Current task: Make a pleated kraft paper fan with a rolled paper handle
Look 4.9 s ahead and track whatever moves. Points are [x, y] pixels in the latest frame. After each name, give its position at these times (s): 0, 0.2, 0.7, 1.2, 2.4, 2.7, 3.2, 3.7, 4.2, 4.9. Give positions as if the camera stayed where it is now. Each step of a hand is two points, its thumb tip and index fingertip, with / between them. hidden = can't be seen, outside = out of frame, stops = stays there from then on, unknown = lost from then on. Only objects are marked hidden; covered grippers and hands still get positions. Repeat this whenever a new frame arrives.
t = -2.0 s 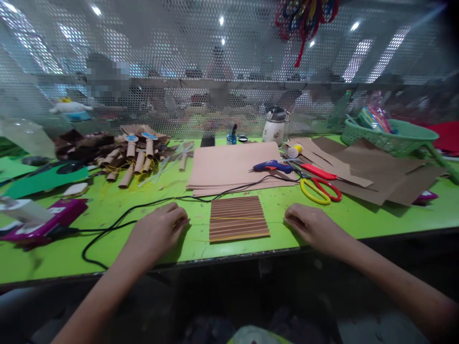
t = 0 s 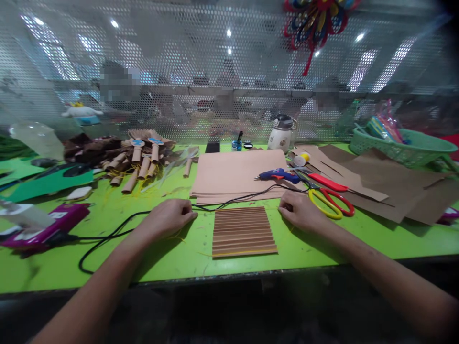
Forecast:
pleated kraft paper: [244, 232] [244, 232] [241, 232] [242, 232] [260, 165] [250, 167] [245, 175] [247, 184] [252, 191] [252, 196]
thin yellow thread: [240, 211] [239, 212] hidden hidden hidden hidden hidden [252, 215] [256, 228] [258, 233]
left hand: [196, 213]/[187, 220] [192, 214]/[187, 218] [226, 251]/[233, 210] [235, 245]/[237, 214] unknown
right hand: [283, 208]/[283, 212] [284, 208]/[282, 210] [263, 250]/[245, 211] [256, 247]/[246, 219] [264, 176]/[267, 165] [257, 178]/[261, 166] [251, 188]/[250, 176] [250, 191]/[250, 179] [253, 197]/[251, 182] [253, 201]/[251, 187]

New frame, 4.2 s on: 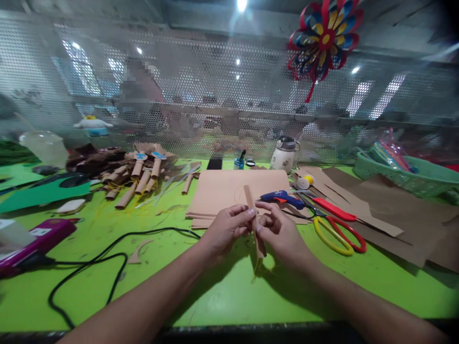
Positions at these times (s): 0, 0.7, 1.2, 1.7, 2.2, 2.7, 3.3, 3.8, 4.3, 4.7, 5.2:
pleated kraft paper: [255, 220] [254, 225] [257, 229] [256, 226] [255, 225] [253, 226] [247, 222] [240, 212] [234, 212] [226, 216] [230, 221]
blue hot glue gun: [282, 198] [282, 198] [282, 198] [282, 198] [282, 198] [282, 198] [282, 198] [279, 196] [299, 175] [284, 198] [275, 206]
thin yellow thread: [257, 265] [259, 272] [262, 275] [262, 271] [261, 271] [260, 272] [253, 268] [246, 252] [236, 250] [229, 255] [229, 259]
left hand: [256, 210]/[259, 214] [259, 210]/[256, 217] [263, 214]/[259, 221] [259, 220]/[261, 219] [258, 217]/[259, 218] [260, 215]/[261, 215] [256, 213]/[252, 213] [245, 205]/[241, 206] [239, 203]/[235, 202] [234, 207]/[227, 210] [236, 209]/[233, 211]
right hand: [255, 226]/[254, 207] [254, 230]/[253, 213] [253, 225]/[257, 218] [253, 222]/[255, 214] [253, 222]/[255, 214] [252, 222]/[254, 216] [264, 210]/[262, 211] [284, 192]/[285, 193] [295, 188]/[292, 186] [290, 205]/[281, 211] [282, 212]/[272, 225]

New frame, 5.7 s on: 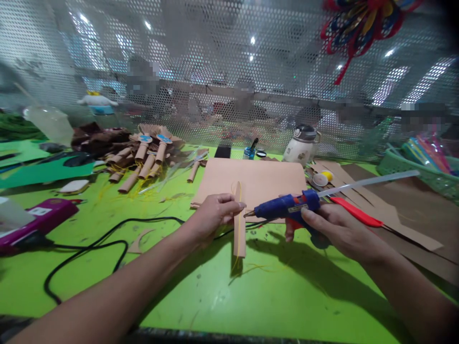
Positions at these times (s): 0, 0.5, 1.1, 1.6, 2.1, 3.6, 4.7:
blue hot glue gun: [290, 206] [292, 207] [292, 206] [292, 207] [292, 212] [291, 213] [292, 222]
thin yellow thread: [237, 266] [237, 268] [237, 269] [237, 270] [236, 272] [235, 274] [235, 275]
left hand: [249, 206]/[246, 208] [249, 207]/[247, 209] [251, 209]/[247, 212] [251, 211]/[247, 213] [251, 212]/[243, 216] [250, 215]/[245, 218] [248, 215]/[242, 219]
right hand: [299, 212]/[289, 232] [300, 213]/[293, 234] [301, 212]/[297, 232] [301, 214]/[296, 233] [300, 221]/[301, 242] [299, 223]/[301, 240] [300, 232]/[307, 247]

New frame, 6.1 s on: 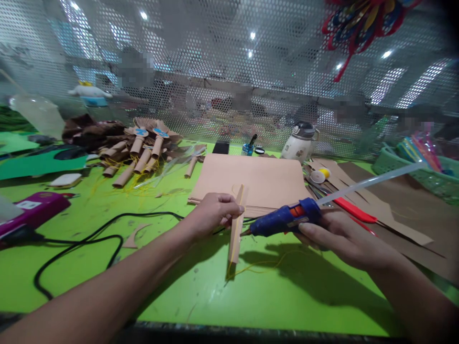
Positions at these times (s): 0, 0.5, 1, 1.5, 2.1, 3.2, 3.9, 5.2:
pleated kraft paper: [237, 224] [237, 224] [237, 223] [236, 221] [238, 217] [232, 184] [232, 188] [233, 204]
blue hot glue gun: [290, 218] [288, 224] [288, 227] [287, 230] [294, 218] [282, 207] [284, 207] [292, 210]
thin yellow thread: [232, 270] [231, 269] [232, 269] [236, 268] [237, 265] [250, 239] [246, 236] [228, 245]
left hand: [246, 212]/[237, 216] [246, 212]/[237, 215] [246, 211]/[239, 215] [246, 211]/[235, 215] [248, 204]/[242, 206] [236, 177]/[234, 176] [236, 178]/[232, 185] [241, 191]/[234, 196]
right hand: [298, 228]/[303, 242] [298, 232]/[294, 241] [299, 237]/[301, 247] [297, 240]/[297, 252] [303, 227]/[306, 246] [285, 218]/[263, 221] [288, 217]/[267, 221] [289, 221]/[287, 241]

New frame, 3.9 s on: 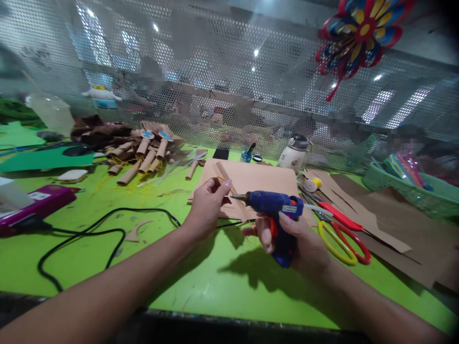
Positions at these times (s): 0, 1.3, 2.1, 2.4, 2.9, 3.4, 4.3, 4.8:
pleated kraft paper: [231, 190] [232, 204] [233, 210] [233, 211] [234, 213] [232, 215] stops
blue hot glue gun: [276, 207] [284, 212] [282, 222] [282, 223] [283, 221] [283, 233] stops
thin yellow thread: [242, 234] [225, 241] [224, 244] [223, 245] [222, 248] stops
left hand: [235, 181]/[232, 188] [239, 193]/[232, 198] [242, 199]/[232, 204] [241, 200]/[232, 205] [241, 203]/[232, 207] [242, 204]/[230, 208] stops
right hand: [279, 216]/[260, 219] [281, 221]/[279, 240] [279, 234]/[279, 245] [278, 234]/[283, 245] [278, 230]/[286, 244] [279, 247]/[282, 256] [277, 246]/[273, 250] [280, 247]/[272, 248]

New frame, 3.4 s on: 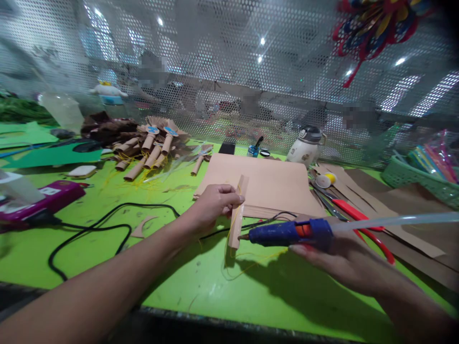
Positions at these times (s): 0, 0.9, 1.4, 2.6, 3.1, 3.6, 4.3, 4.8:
right hand: [291, 249]/[293, 257] [288, 247]/[283, 251] [291, 249]/[282, 249] [291, 245]/[284, 245] [293, 244]/[283, 243] [294, 246]/[283, 235] [292, 243]/[286, 243] [291, 243]/[288, 245]

